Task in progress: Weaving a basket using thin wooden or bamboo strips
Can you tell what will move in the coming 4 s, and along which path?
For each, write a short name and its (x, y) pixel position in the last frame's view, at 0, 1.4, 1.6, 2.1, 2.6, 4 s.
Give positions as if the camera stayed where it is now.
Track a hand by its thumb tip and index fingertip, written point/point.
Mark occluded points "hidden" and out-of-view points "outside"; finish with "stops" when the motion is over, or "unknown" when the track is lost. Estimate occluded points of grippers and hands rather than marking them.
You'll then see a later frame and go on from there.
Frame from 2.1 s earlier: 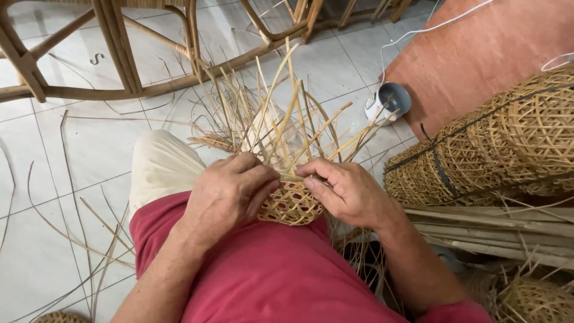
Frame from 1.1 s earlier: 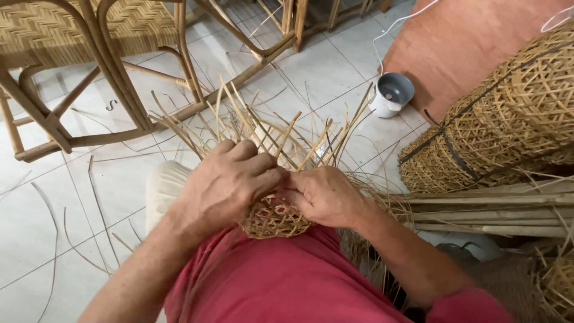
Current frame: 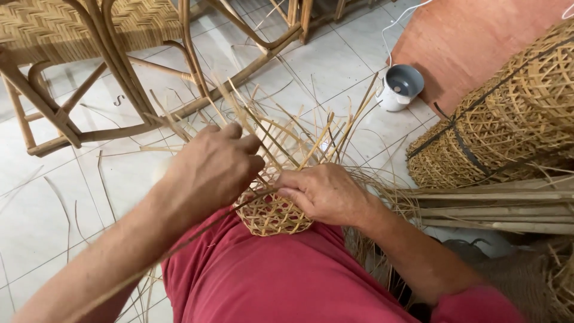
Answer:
small unfinished woven bamboo basket: (274, 203) (282, 204) (279, 204) (275, 205) (278, 208) (286, 201)
left hand: (248, 169)/(244, 174) (270, 190)/(267, 194) (273, 189)/(263, 193) (267, 180)/(273, 176) (276, 196)/(266, 197) (277, 205)/(280, 183)
right hand: (282, 188)/(274, 187) (284, 184)/(276, 188) (280, 190)/(268, 184) (280, 189)/(272, 191) (279, 185)/(277, 193) (299, 190)/(281, 179)

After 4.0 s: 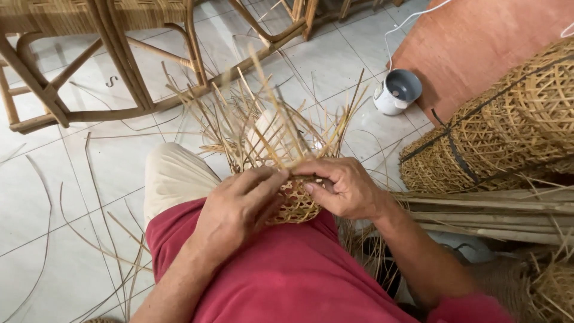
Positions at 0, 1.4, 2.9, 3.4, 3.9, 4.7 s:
small unfinished woven bamboo basket: (291, 195) (279, 200) (283, 198) (283, 200) (279, 196) (276, 194)
left hand: (281, 198)/(287, 176) (275, 195)/(265, 184) (267, 177)/(286, 165) (257, 177)/(252, 174) (260, 169)/(243, 172) (255, 265)/(252, 256)
right hand: (305, 184)/(288, 172) (295, 189)/(269, 175) (292, 175)/(287, 177) (289, 178)/(287, 177) (286, 180)/(284, 177) (288, 187)/(284, 185)

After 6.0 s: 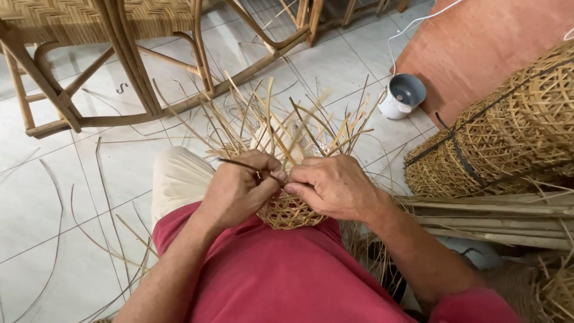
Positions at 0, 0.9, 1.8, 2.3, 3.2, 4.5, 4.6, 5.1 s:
small unfinished woven bamboo basket: (287, 201) (292, 200) (290, 198) (292, 191) (288, 193) (287, 195) (287, 196) (290, 202)
left hand: (285, 169)/(283, 174) (283, 195)/(279, 185) (278, 192)/(279, 183) (273, 184)/(271, 175) (282, 188)/(275, 163) (270, 178)/(274, 181) (271, 175)/(274, 181) (276, 173)/(279, 177)
right hand: (289, 183)/(290, 187) (293, 180)/(294, 186) (300, 183)/(287, 176) (328, 183)/(326, 168) (301, 181)/(288, 170) (316, 183)/(300, 172) (314, 185)/(298, 176) (298, 174)/(279, 166)

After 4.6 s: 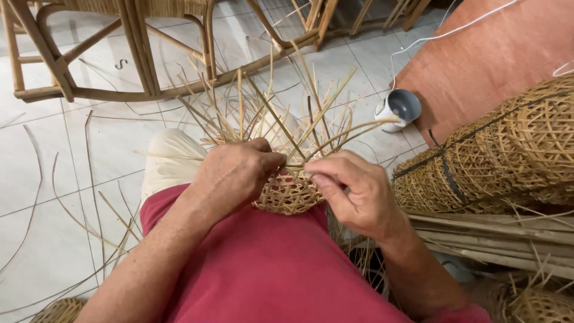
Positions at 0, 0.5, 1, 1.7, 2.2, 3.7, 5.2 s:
small unfinished woven bamboo basket: (289, 184) (290, 191) (284, 182) (284, 187) (286, 187) (277, 173) (274, 183)
left hand: (274, 163)/(276, 169) (280, 160)/(282, 165) (269, 150)/(271, 142) (272, 159)/(265, 152) (253, 158)/(255, 156) (270, 163)/(256, 142) (274, 165)/(264, 164)
right hand: (318, 175)/(304, 164) (301, 165)/(283, 154) (294, 163)/(299, 168) (293, 166)/(294, 172) (292, 164)/(293, 175) (293, 154)/(294, 154) (276, 171)/(294, 169)

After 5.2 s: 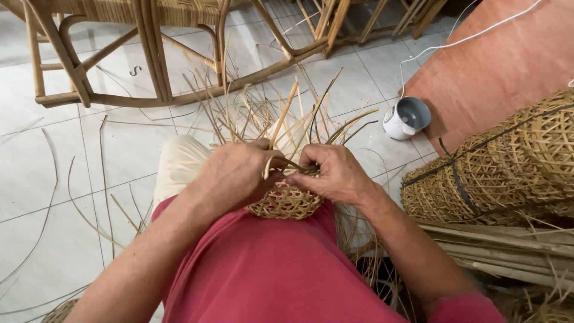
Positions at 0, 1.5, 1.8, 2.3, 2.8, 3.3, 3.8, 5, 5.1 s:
small unfinished woven bamboo basket: (285, 190) (291, 190) (291, 190) (294, 192) (296, 195) (297, 195) (297, 195) (292, 195) (292, 195)
left hand: (286, 173)/(275, 172) (274, 173)/(283, 172) (279, 172)/(288, 173) (278, 183)/(290, 175) (287, 193)/(295, 175) (287, 193)/(298, 178) (291, 189)/(301, 172) stops
right hand: (288, 179)/(305, 177) (303, 176)/(301, 177) (301, 190)/(303, 176) (310, 180)/(305, 175) (307, 177)/(303, 178) (310, 183)/(306, 183) (310, 196)/(315, 176) (312, 183)/(300, 164) (316, 178)/(301, 159)

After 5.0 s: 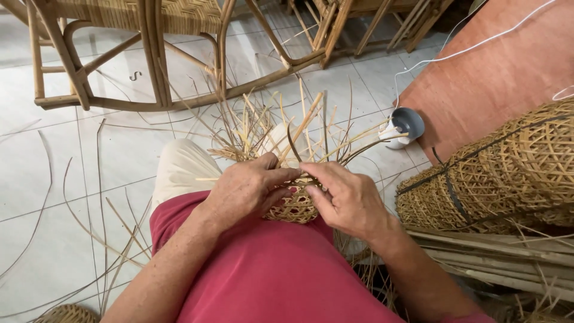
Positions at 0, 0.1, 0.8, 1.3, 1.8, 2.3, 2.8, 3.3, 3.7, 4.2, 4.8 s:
small unfinished woven bamboo basket: (292, 196) (292, 195) (291, 193) (293, 195) (289, 193) (293, 198) (292, 197) (280, 186) (289, 189) (274, 185) (296, 193)
left hand: (291, 190)/(298, 173) (291, 191)/(298, 174) (289, 193)/(284, 173) (283, 190)/(283, 175) (275, 177)/(289, 168) (273, 172)/(267, 170) (276, 177)/(274, 175) (259, 218)/(259, 210) (285, 160)/(261, 149) (292, 229)/(288, 225) (288, 194)/(289, 176)
right hand: (312, 185)/(300, 166) (316, 179)/(302, 160) (309, 171)/(296, 176) (301, 175)/(303, 183) (296, 177)/(299, 182) (298, 179)/(306, 184) (296, 180)/(296, 188) (294, 181)/(287, 179) (301, 184)/(301, 186) (304, 176)/(303, 177) (303, 187)/(299, 176)

